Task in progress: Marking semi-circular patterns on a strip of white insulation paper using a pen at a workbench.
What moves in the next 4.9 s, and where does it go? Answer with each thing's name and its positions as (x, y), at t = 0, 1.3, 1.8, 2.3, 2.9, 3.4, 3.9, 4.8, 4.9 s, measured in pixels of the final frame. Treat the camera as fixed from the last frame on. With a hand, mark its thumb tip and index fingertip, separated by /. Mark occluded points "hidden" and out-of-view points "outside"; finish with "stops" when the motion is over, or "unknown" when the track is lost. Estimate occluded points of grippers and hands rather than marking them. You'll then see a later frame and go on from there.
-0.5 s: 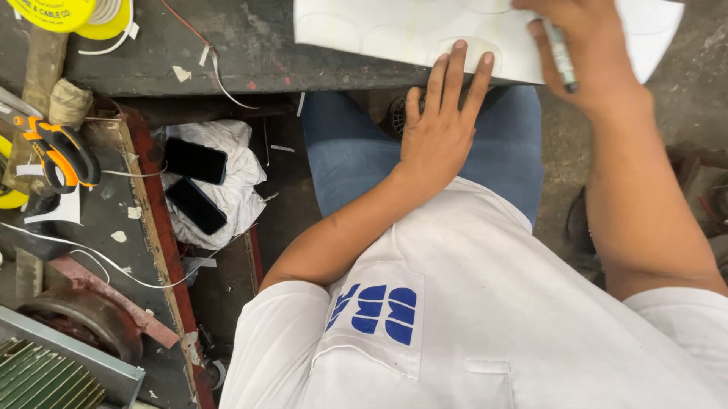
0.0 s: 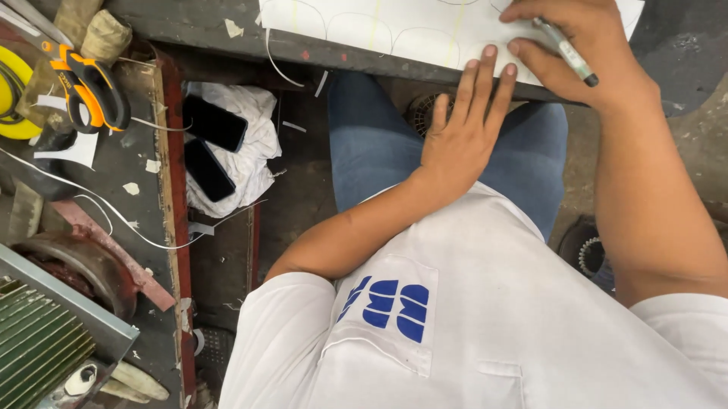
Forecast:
marker pen with black ends: (565, 50) (559, 58) (559, 59) (588, 26) (492, 30) (507, 20) (593, 35) (627, 57) (624, 58)
translucent semi-circular template: (491, 59) (495, 60) (494, 59) (495, 58) (488, 61) (488, 57) (496, 60) (559, 69) (558, 71)
left hand: (491, 105)/(511, 65) (483, 115)/(507, 75) (486, 119)/(508, 76) (493, 108)/(510, 69) (491, 111)/(503, 83) (493, 108)/(510, 71) (498, 106)/(512, 67) (546, 123)/(571, 83) (547, 122)/(574, 81)
right hand: (512, 39)/(507, 20) (506, 42)/(506, 27) (507, 43)/(506, 27) (516, 7)/(512, 41) (446, 31)/(473, 51) (481, 5)/(522, 41) (540, 16)/(576, 59) (575, 54)/(578, 38) (578, 52)/(580, 36)

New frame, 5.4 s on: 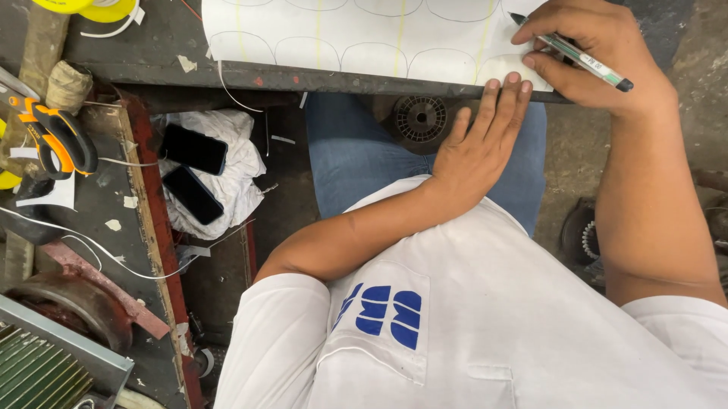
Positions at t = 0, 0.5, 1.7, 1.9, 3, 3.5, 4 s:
marker pen with black ends: (571, 52) (593, 40) (527, 38) (536, 32) (621, 66) (650, 53) (622, 61)
translucent semi-circular template: (508, 72) (512, 72) (493, 78) (494, 74) (512, 73) (420, 39) (482, 39)
left hand: (506, 125)/(525, 86) (503, 122)/(528, 85) (507, 126)/(519, 94) (505, 124)/(522, 88) (506, 123)/(527, 84) (444, 117)/(441, 50) (479, 114)/(502, 52)
right hand: (524, 51)/(520, 40) (534, 41)/(531, 36) (475, 46)/(493, 62) (488, 32)/(504, 51) (554, 59)/(569, 81) (615, 16)/(596, 11) (573, 30)/(570, 25)

